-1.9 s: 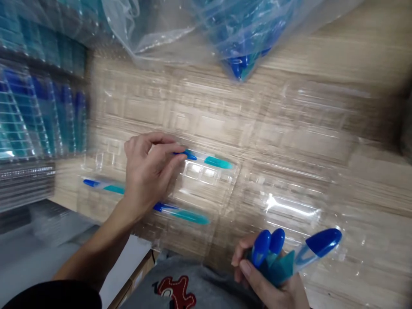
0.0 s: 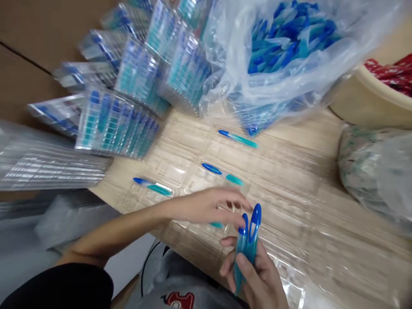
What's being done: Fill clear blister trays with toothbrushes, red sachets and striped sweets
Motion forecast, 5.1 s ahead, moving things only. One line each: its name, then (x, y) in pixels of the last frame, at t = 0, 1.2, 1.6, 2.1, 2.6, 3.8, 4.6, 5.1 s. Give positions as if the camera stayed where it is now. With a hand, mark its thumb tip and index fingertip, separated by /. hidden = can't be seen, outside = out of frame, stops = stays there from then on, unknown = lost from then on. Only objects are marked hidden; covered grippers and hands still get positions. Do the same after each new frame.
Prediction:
blue and teal toothbrush: (241, 249) (223, 231) (226, 229) (217, 226) (193, 122) (189, 124) stops
blue and teal toothbrush: (253, 236) (282, 268) (291, 268) (263, 273) (260, 265) (197, 229) (175, 152) (174, 155)
left hand: (244, 214)/(250, 211) (203, 231)/(212, 223) (208, 233)/(218, 223) (198, 215)/(211, 209) (188, 117)/(191, 116) (177, 217)/(191, 209) (162, 161)/(175, 155) (264, 72)/(266, 71)
right hand: (238, 250)/(228, 238) (244, 257)/(243, 240) (246, 253)/(245, 238) (233, 258)/(235, 234) (232, 259)/(231, 243) (226, 277)/(233, 246) (298, 304)/(303, 291) unknown

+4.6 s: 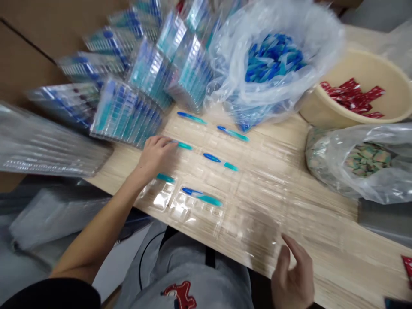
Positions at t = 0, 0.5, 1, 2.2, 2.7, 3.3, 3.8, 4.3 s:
blue and teal toothbrush: hidden hidden hidden outside (253, 249) (275, 145) (274, 147) (278, 149)
blue and teal toothbrush: hidden hidden hidden (312, 254) (265, 269) (277, 148) (277, 152) (302, 198)
left hand: (167, 151)/(178, 147) (255, 82)/(255, 81) (254, 71)/(244, 77) (307, 274)/(279, 260) (246, 241)/(245, 226) (224, 173)/(226, 172) (262, 75)/(266, 81) unknown

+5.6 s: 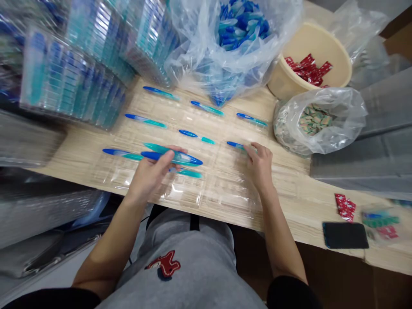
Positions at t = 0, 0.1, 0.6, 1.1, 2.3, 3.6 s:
blue and teal toothbrush: (175, 155) (186, 161) (225, 191) (266, 213) (236, 179) (241, 193)
blue and teal toothbrush: (164, 158) (178, 165) (195, 180) (214, 214) (208, 204) (261, 183)
left hand: (175, 150)/(179, 150) (186, 160)/(189, 156) (209, 188)/(213, 179) (224, 229)/(234, 215) (220, 215)/(214, 210) (236, 214)/(238, 196)
right hand: (250, 154)/(242, 147) (246, 157)/(239, 150) (235, 198)/(234, 189) (292, 206)/(273, 199) (242, 185)/(238, 180) (279, 197)/(275, 189)

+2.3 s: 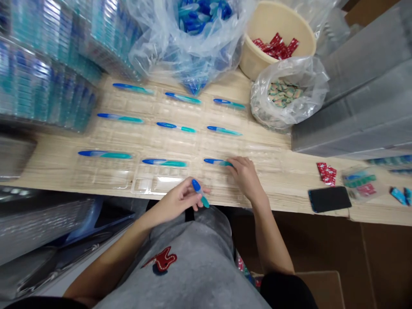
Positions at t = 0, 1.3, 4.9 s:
blue and teal toothbrush: (221, 162) (228, 173) (228, 173)
blue and teal toothbrush: (200, 193) (259, 166) (269, 156)
left hand: (205, 194)/(200, 191) (223, 192)/(223, 176) unknown
right hand: (228, 167)/(224, 163) (261, 170)/(257, 163) unknown

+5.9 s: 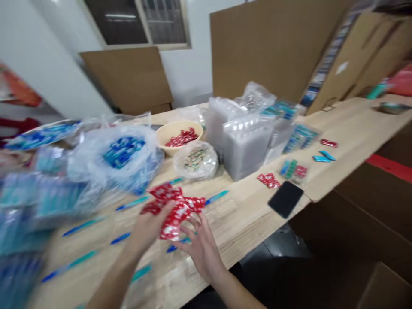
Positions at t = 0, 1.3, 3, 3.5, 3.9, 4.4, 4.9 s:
bunch of red sachets: hidden (171, 236) (113, 267) (151, 245) (140, 258) (139, 276) (131, 284)
right hand: (202, 228)/(196, 213) (173, 226)/(183, 213) (100, 288)/(111, 247) (146, 247)/(153, 219) (137, 260)/(141, 235) (129, 271)/(138, 251) (120, 281)/(128, 259)

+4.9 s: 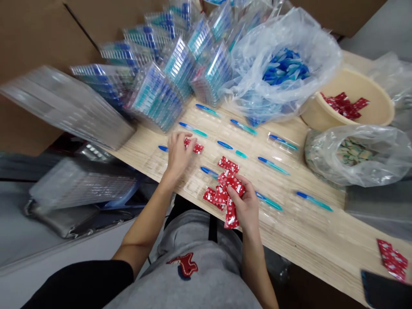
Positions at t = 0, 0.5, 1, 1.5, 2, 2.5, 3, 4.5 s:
bunch of red sachets: (230, 194) (227, 187) (235, 199) (235, 206) (242, 205) (225, 206) (221, 200) (220, 188)
left hand: (197, 143)/(196, 140) (223, 158)/(220, 160) (204, 118)/(204, 112) (240, 143)/(242, 144) (248, 174)/(246, 174) (217, 186)/(219, 182) (211, 181)/(215, 181) (212, 176)/(213, 180)
right hand: (228, 186)/(233, 176) (228, 184)/(232, 174) (235, 188)/(238, 179) (237, 190)/(242, 179) (247, 191)/(251, 181) (226, 191)/(229, 182) (222, 188)/(227, 180) (220, 182)/(230, 168)

